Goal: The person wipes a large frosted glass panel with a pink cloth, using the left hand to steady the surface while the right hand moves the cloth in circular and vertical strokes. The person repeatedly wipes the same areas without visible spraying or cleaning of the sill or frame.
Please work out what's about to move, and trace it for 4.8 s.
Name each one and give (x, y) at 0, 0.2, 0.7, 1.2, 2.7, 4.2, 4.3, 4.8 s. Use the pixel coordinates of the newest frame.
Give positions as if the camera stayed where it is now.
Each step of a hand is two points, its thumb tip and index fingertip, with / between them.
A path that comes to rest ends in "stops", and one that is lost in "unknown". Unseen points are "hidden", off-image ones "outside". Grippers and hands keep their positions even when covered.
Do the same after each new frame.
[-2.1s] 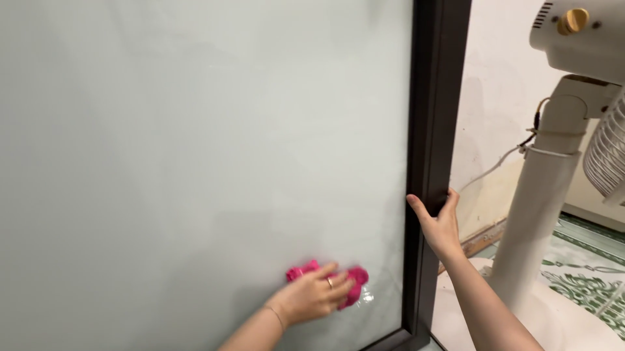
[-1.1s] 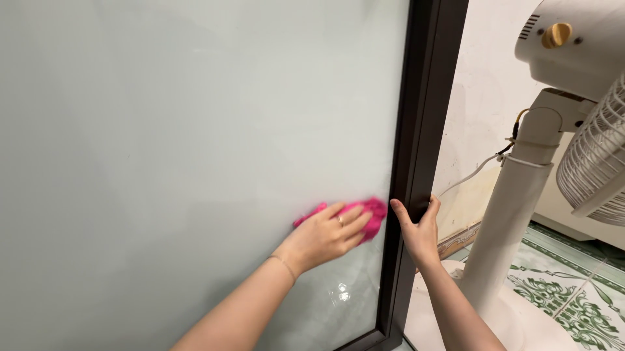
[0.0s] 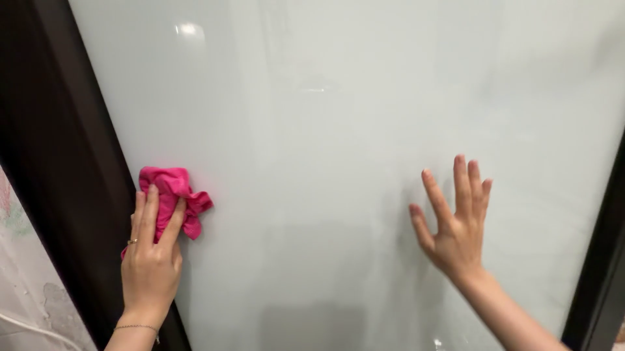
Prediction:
pink cloth: (168, 205) (207, 165) (454, 152) (270, 132) (392, 159) (393, 159) (409, 161) (207, 183)
left hand: (165, 236)/(183, 198) (211, 190)/(225, 155) (471, 181)/(481, 172) (284, 144)/(290, 139) (397, 177)/(426, 146) (410, 179)/(436, 146) (422, 179)/(454, 152) (205, 204)/(225, 179)
right hand: (413, 205)/(425, 171) (468, 172)/(494, 139) (482, 178)/(503, 142) (479, 177)/(498, 141) (481, 184)/(499, 149) (476, 181)/(498, 143) (477, 181)/(498, 144) (483, 175)/(503, 140)

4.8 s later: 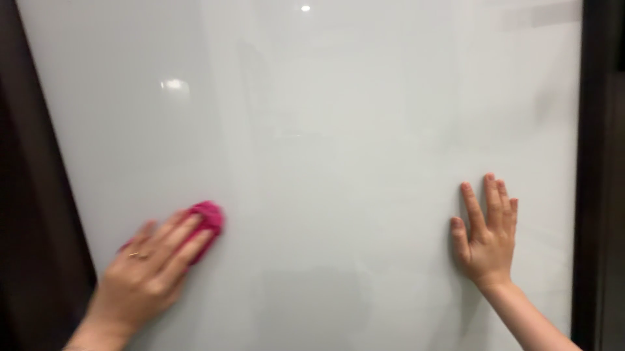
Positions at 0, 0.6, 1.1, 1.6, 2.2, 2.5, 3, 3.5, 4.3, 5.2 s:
pink cloth: (187, 232) (359, 210) (338, 228) (113, 262) (409, 241) (355, 249) (130, 294) (330, 251) (287, 281) outside
left hand: (184, 253)/(205, 227) (380, 228)/(397, 208) (355, 247)/(374, 229) (115, 286)/(128, 251) (427, 265)/(440, 241) (364, 271)/(381, 254) (127, 320)/(146, 290) (344, 267)/(359, 253) (294, 303)/(311, 286) outside
right hand: (453, 217)/(465, 184) (449, 218)/(461, 184) (451, 221)/(460, 186) (447, 219)/(456, 185) (451, 213)/(455, 180) (447, 215)/(455, 182) (447, 214)/(450, 182) (443, 218)/(450, 185) (451, 220)/(455, 187) outside

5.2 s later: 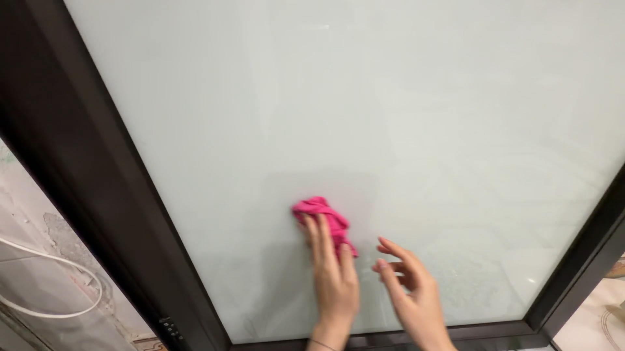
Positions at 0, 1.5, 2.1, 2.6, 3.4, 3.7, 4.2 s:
pink cloth: (324, 224) (151, 244) (206, 300) (266, 273) (389, 135) (367, 247) (344, 229)
left hand: (345, 246)/(321, 216) (63, 200)/outside (61, 200)/outside (66, 197)/outside (252, 157)/(221, 113) (314, 152)/(309, 112) (316, 152)/(312, 111)
right hand: (380, 267)/(380, 241) (171, 245)/(124, 221) (218, 298)/(188, 285) (283, 273)/(253, 259) (411, 144)/(399, 105) (386, 264)/(364, 251) (353, 252)/(343, 219)

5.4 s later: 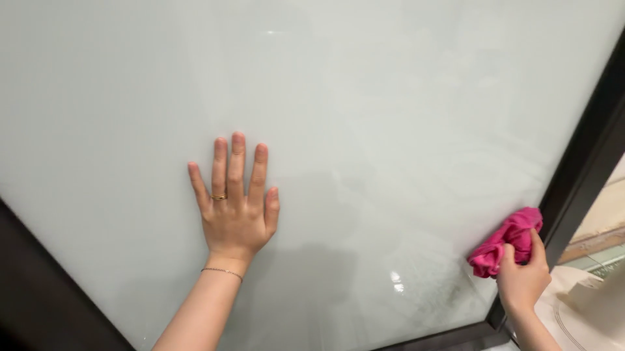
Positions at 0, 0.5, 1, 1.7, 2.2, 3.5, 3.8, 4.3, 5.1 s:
pink cloth: (508, 241) (273, 302) (440, 252) (394, 240) (375, 242) (371, 333) (394, 251) outside (384, 214)
left hand: (273, 183)/(262, 144) (283, 181)/(275, 141) (279, 176)/(270, 136) (290, 181)/(281, 140) (294, 176)/(287, 136) (285, 178)/(277, 138) (282, 176)/(274, 137) (281, 175)/(271, 134) (272, 175)/(260, 131)
right hand: (509, 247)/(533, 231) (281, 315)/(276, 282) (446, 259)/(460, 235) (394, 255)/(410, 222) (380, 252)/(393, 221) (388, 344)/(368, 322) (399, 264)/(399, 232) outside/(366, 330) (377, 226)/(386, 186)

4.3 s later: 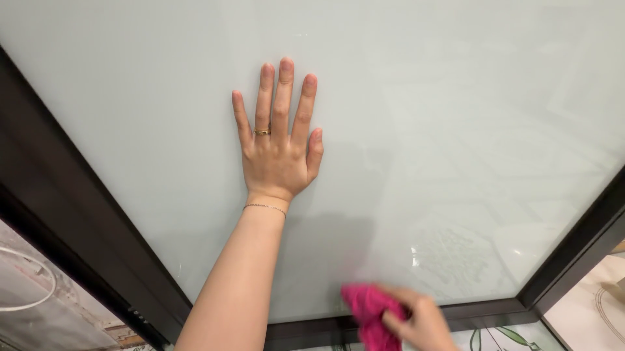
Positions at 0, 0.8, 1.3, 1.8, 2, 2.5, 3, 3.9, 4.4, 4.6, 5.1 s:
pink cloth: (374, 314) (421, 174) (422, 105) (391, 140) (395, 156) (536, 167) (354, 224) (377, 215) (596, 198) (586, 200) (347, 241)
left hand: (318, 123)/(313, 75) (310, 121)/(302, 70) (316, 128)/(310, 73) (309, 124)/(305, 66) (317, 120)/(313, 66) (314, 117)/(308, 62) (317, 122)/(311, 68) (309, 115)/(302, 59) stops
right hand: (390, 318)/(380, 288) (411, 186)/(428, 144) (414, 95)/(469, 44) (377, 158)/(383, 97) (392, 176)/(389, 123) (551, 161)/(566, 161) (356, 243)/(351, 207) (384, 235)/(374, 191) (607, 201)/outside (608, 188)/(619, 180) (342, 262)/(334, 230)

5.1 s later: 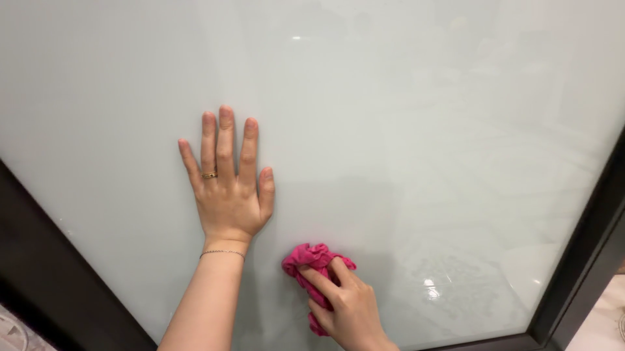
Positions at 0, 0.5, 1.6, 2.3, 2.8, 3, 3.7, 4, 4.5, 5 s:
pink cloth: (317, 279) (532, 210) (438, 208) (403, 220) (434, 212) (538, 212) (325, 273) (384, 138) (322, 300) (526, 214)
right hand: (315, 300)/(303, 269) (530, 210)/(553, 190) (430, 215)/(440, 191) (388, 230)/(393, 209) (429, 221)/(436, 192) (536, 208)/(562, 194) (327, 291)/(319, 256) (381, 156)/(380, 111) (331, 319)/(309, 295) (529, 212)/(550, 193)

